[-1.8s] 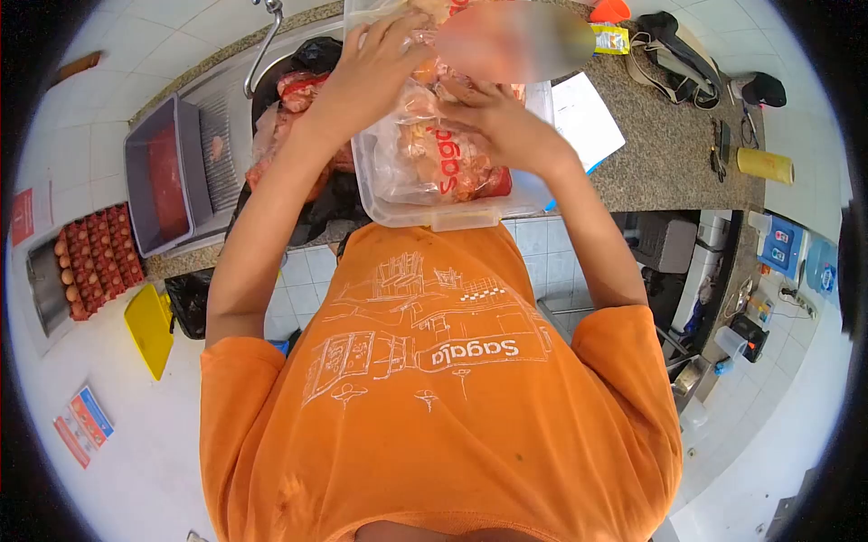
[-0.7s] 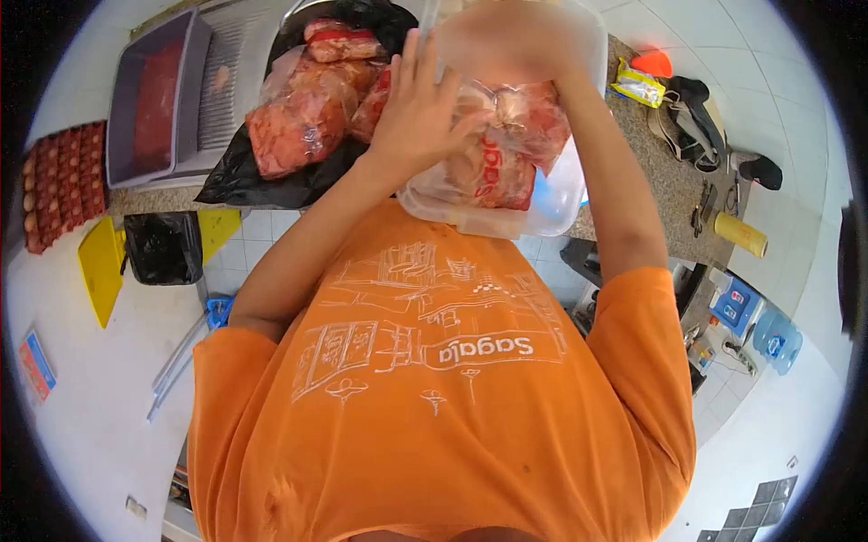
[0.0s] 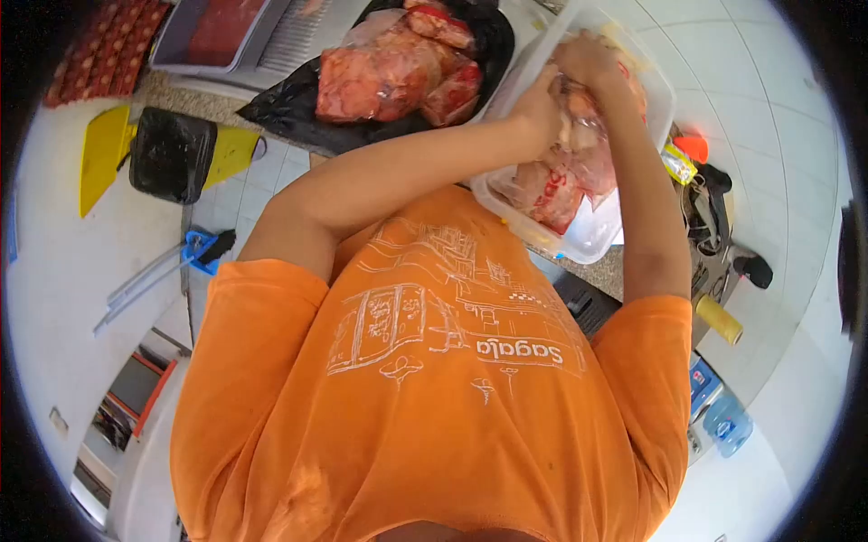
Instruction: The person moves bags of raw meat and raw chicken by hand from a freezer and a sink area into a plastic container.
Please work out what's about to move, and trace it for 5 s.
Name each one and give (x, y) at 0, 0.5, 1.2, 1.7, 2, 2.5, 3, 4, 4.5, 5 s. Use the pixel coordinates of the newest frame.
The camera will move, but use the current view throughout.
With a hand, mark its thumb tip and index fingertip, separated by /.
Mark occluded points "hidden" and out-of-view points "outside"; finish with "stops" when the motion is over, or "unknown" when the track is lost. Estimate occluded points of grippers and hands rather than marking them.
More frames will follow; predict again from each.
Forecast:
large clear bag of raw chicken with red logo: (377, 79) (370, 76) (456, 23) (574, 180) (561, 188) (554, 178) (559, 189) stops
raw chicken bag with red band and round logo: hidden hidden hidden (513, 119) (513, 119) (432, 62) (413, 59) (598, 26) (611, 123) (602, 140)
left hand: (565, 90)/(564, 81) (420, 70)/(414, 43) outside (573, 139)/(603, 112) (558, 206)/(585, 160) (446, 82)/(434, 48) (423, 82)/(423, 36) (597, 87)/outside (539, 22)/outside (624, 141)/(623, 96)
right hand: (557, 59)/(562, 58) (547, 71)/(546, 45) (593, 211)/(591, 189) (596, 201)/(633, 189) (588, 205)/(616, 188) (607, 187)/(617, 178) (611, 202)/(623, 186) (602, 175)/(662, 136) (630, 185)/(646, 148) (640, 156)/(654, 139)

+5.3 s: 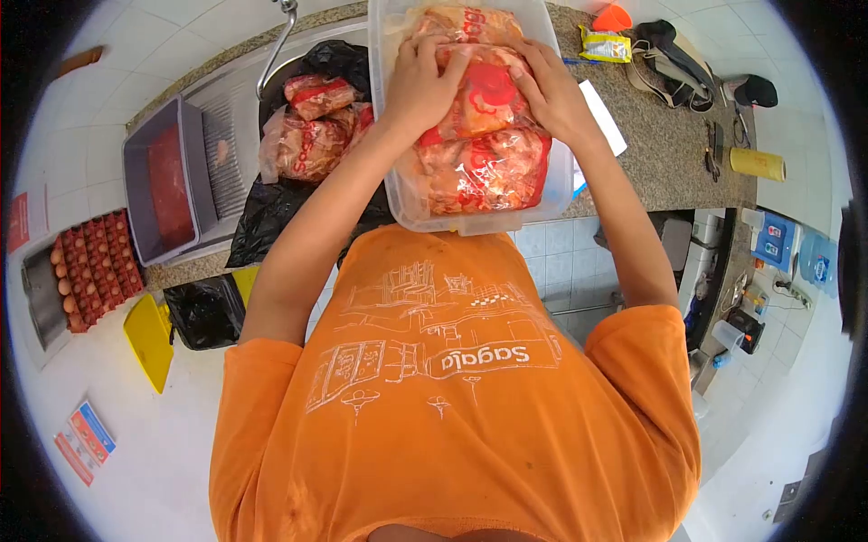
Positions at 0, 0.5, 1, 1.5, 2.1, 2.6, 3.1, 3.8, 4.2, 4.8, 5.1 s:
raw chicken bag with red band and round logo: (477, 98) (442, 101) (453, 91) (476, 97) (483, 81) stops
clear bag of pale raw chicken with red logo: (306, 145) (306, 145) (309, 147) (284, 96) (453, 20) stops
raw chicken bag with red logo and loose flap: (359, 125) (359, 125) (359, 125) (359, 125) (359, 125) (359, 125) (351, 140) (366, 133) (301, 117) (497, 171) (499, 166)
left hand: (469, 54)/(445, 36) (419, 71)/(422, 47) (288, 129)/(276, 140) (245, 68)/(257, 78) (400, 15)/(375, 2) (470, 20)/outside (339, 145)/(324, 135) (364, 123)/(356, 124) (294, 90)/(291, 78) (517, 138)/(519, 74) (526, 214)/(522, 132)
right hand: (515, 70)/(514, 41) (495, 73)/(485, 40) (502, 116)/(516, 70) (543, 128)/(555, 92) (499, 13)/outside (486, 32)/outside (552, 160)/(569, 130) (537, 163)/(552, 128) (585, 168)/(601, 142) (506, 176)/(539, 131) (502, 178)/(531, 137)

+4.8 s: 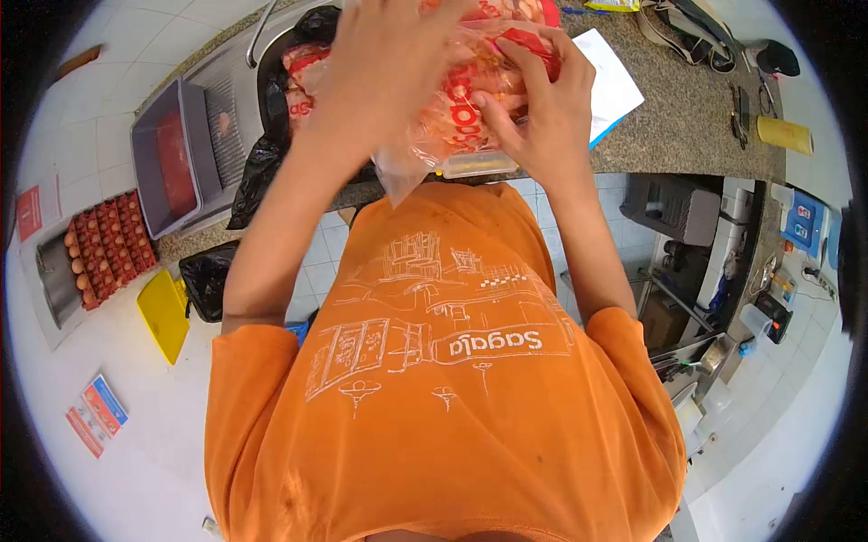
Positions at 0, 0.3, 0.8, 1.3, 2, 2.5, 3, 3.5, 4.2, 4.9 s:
raw chicken bag with red stripe and pink sticker: (306, 62) (306, 62) (306, 62) (306, 62) (325, 80) (326, 73) (265, 56) (495, 16) (451, 12) (456, 13)
left hand: (476, 49)/outside (505, 139)/(486, 45) (501, 110)/(493, 37) (481, 122)/(447, 42) (312, 74)/(291, 86) (318, 63)/(298, 66) (249, 61)/(221, 61) (428, 86)/(434, 65) (450, 15)/outside (321, 95)/(305, 70)
right hand: (479, 100)/(507, 43) (478, 104)/(504, 56) (499, 61)/(516, 46) (466, 56)/(462, 26) (534, 113)/(568, 73) (528, 99)/(549, 56) (564, 73)/(577, 39) outside outside (599, 85)/(617, 59)

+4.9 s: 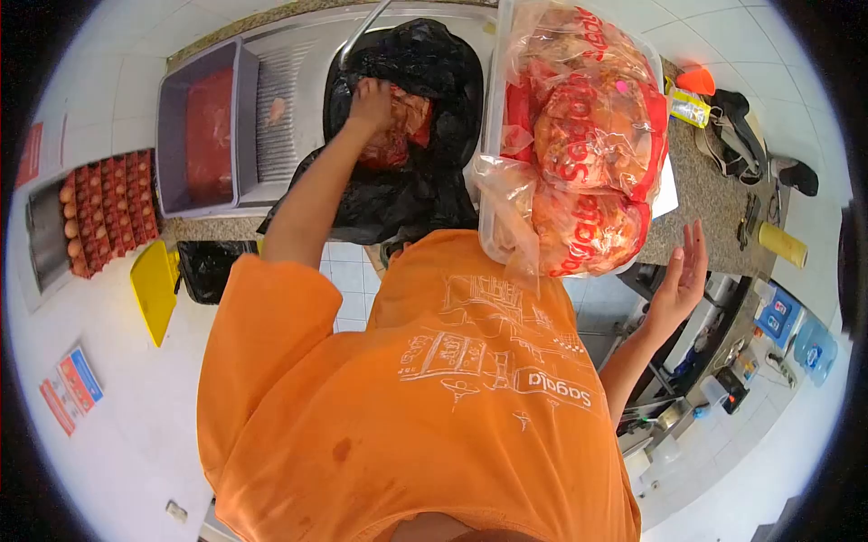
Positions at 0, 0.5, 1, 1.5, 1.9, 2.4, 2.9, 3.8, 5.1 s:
raw meat bag with red logo and red edge: (396, 122) (389, 122) (385, 121) (409, 120) (400, 60) (512, 52) (569, 16) (566, 24) (569, 40)
left hand: (394, 113)/(384, 81) (399, 106)/(372, 71) (397, 90)/(381, 80) (419, 115)/(408, 88) (380, 54)/(374, 22) (373, 3)/outside outside (586, 14)/outside (570, 1)/outside
right hand: (680, 248)/(699, 227) (671, 242)/(694, 221) (672, 252)/(697, 231) (634, 250)/(655, 223) (629, 254)/(648, 232) (698, 189)/(714, 138) (661, 47)/(657, 29) (606, 40)/(599, 11) (630, 31)/(613, 15)

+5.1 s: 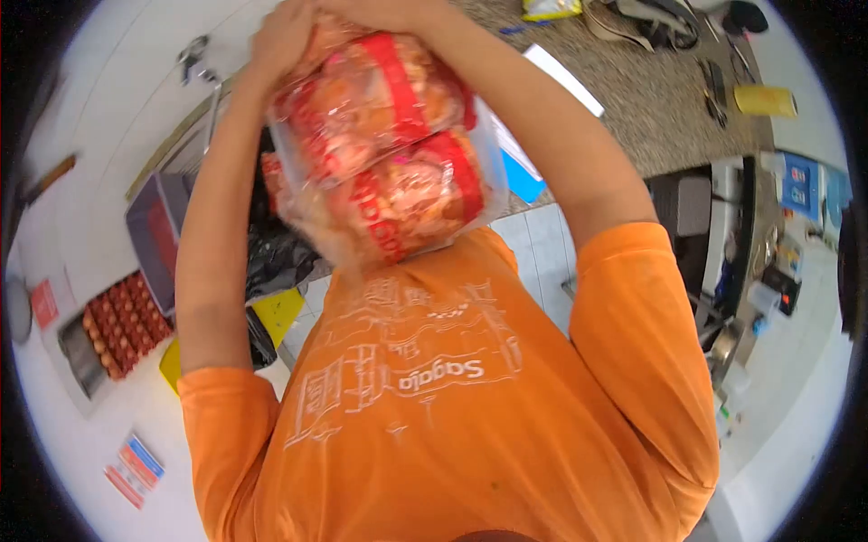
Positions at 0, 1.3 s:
raw meat bag with red logo and red edge: (325, 38) (222, 94)
small raw meat bag with red logo: (273, 179) (256, 197)
left hand: (305, 8)/outside (262, 207)/(258, 193)
right hand: (314, 1)/outside (262, 116)/(274, 55)

